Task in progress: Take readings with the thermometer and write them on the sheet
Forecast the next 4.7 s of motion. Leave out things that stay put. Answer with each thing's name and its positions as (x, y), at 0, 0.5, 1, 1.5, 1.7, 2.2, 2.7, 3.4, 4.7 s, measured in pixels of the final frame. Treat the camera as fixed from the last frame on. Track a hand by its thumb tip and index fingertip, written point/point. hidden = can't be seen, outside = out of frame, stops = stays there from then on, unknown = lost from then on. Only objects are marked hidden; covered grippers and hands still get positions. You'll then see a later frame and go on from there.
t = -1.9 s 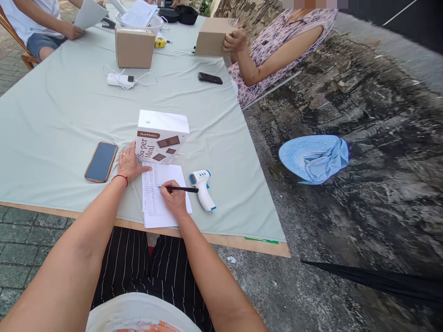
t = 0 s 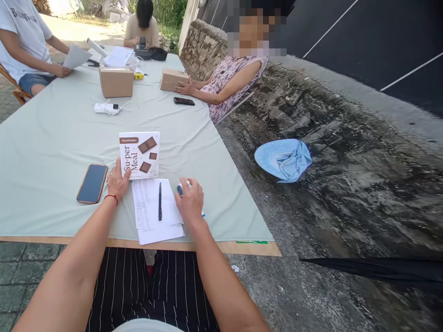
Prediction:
black pen: (160, 201) (160, 201) (160, 201) (160, 201) (160, 201) (160, 201) (160, 201) (161, 197) (238, 210)
white and blue infrared thermometer: (186, 192) (158, 182) (151, 183) (150, 184) (151, 187) (184, 196) (186, 193) (190, 198) (190, 198)
left hand: (128, 169)/(119, 157) (129, 168)/(120, 157) (131, 170)/(121, 159) (130, 169)/(120, 158) (131, 170)/(120, 157) (127, 168)/(116, 155) (127, 169)/(118, 157) (139, 183)/(122, 159) (138, 181)/(124, 160)
right hand: (178, 193)/(178, 181) (155, 183)/(155, 188) (148, 183)/(146, 185) (146, 184)/(145, 188) (148, 186)/(148, 192) (181, 198)/(176, 200) (180, 198)/(185, 193) (160, 197)/(156, 186) (241, 208)/(235, 205)

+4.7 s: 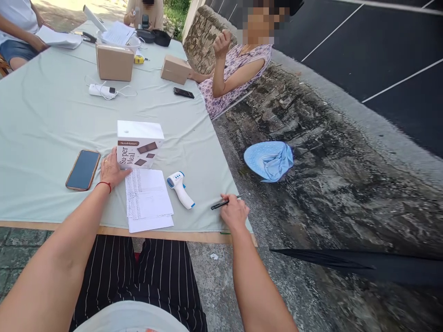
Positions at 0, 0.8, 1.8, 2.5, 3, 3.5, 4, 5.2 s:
black pen: (225, 203) (201, 192) (209, 199) (233, 218) (164, 198) (157, 197) stops
right hand: (226, 202)/(221, 199) (200, 190)/(191, 185) (207, 200)/(199, 196) (231, 215)/(227, 214) (157, 192)/(154, 189) (151, 195)/(151, 197) stops

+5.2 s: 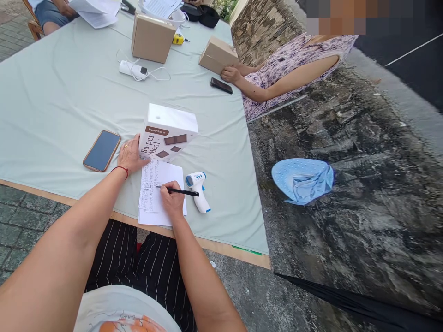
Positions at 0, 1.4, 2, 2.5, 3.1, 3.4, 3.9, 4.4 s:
white Super Meal box: (167, 134) (167, 134) (157, 129) (155, 125) (154, 124) (154, 123) (153, 122) (153, 119)
white and blue infrared thermometer: (198, 191) (198, 191) (198, 191) (189, 167) (165, 151) (166, 151) (178, 163) (207, 184)
left hand: (148, 161)/(139, 134) (149, 155)/(139, 133) (140, 142)/(135, 132) (139, 138)/(135, 130) (138, 139)/(136, 132) unknown
right hand: (164, 187)/(164, 190) (165, 186)/(166, 190) (177, 185)/(169, 173) (183, 171)/(182, 174) (156, 155)/(153, 161) (156, 154)/(154, 161) (168, 165)/(167, 174) (196, 186)/(187, 186)

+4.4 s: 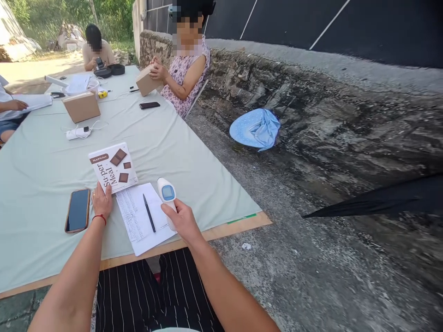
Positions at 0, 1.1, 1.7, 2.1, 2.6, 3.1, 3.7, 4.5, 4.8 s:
white Super Meal box: (113, 167) (129, 171) stops
black pen: (149, 213) (142, 220) (156, 215) (156, 215) (157, 216) (157, 215) (157, 215) (158, 214) (163, 218)
white and blue infrared thermometer: (167, 198) (182, 201) stops
left hand: (108, 186)/(104, 181) (123, 191)/(111, 185) (126, 192)/(113, 186) stops
right hand: (162, 205)/(160, 207) (154, 211)/(152, 213) (149, 218)/(148, 217) (149, 219)/(148, 219) (150, 219)/(149, 220) (150, 219)/(149, 220) (150, 219)/(149, 220) (151, 218)/(151, 219) (152, 214)/(150, 214)

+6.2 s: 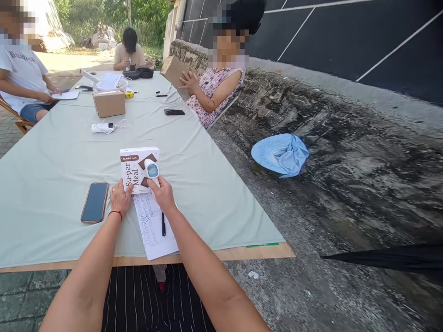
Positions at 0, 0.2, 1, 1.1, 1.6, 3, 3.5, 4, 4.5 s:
black pen: (163, 221) (163, 221) (163, 221) (163, 221) (163, 221) (178, 218) stops
white and blue infrared thermometer: (152, 174) (152, 174) (167, 204) (174, 213) (188, 219) (201, 217) stops
right hand: (148, 179)/(148, 184) (147, 179)/(148, 182) (164, 209)/(160, 208) (172, 217)/(167, 215) (186, 222)/(180, 217) (163, 220)/(162, 221) stops

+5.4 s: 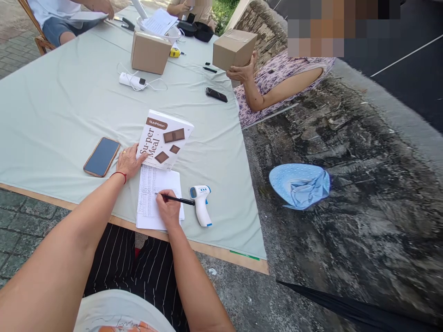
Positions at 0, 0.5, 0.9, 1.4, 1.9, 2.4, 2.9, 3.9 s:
black pen: (175, 198) (175, 199) (176, 199) (174, 206) (166, 198) stops
white and blue infrared thermometer: (201, 204) (201, 204) (201, 204) (201, 204) (205, 197) (193, 187) (179, 151) (177, 153)
right hand: (159, 196)/(158, 196) (160, 196)/(159, 196) (161, 195)/(160, 196) (170, 193)/(165, 187) (196, 198)/(205, 190) (190, 187)/(187, 190) (178, 152)/(174, 161) (174, 155)/(168, 159)

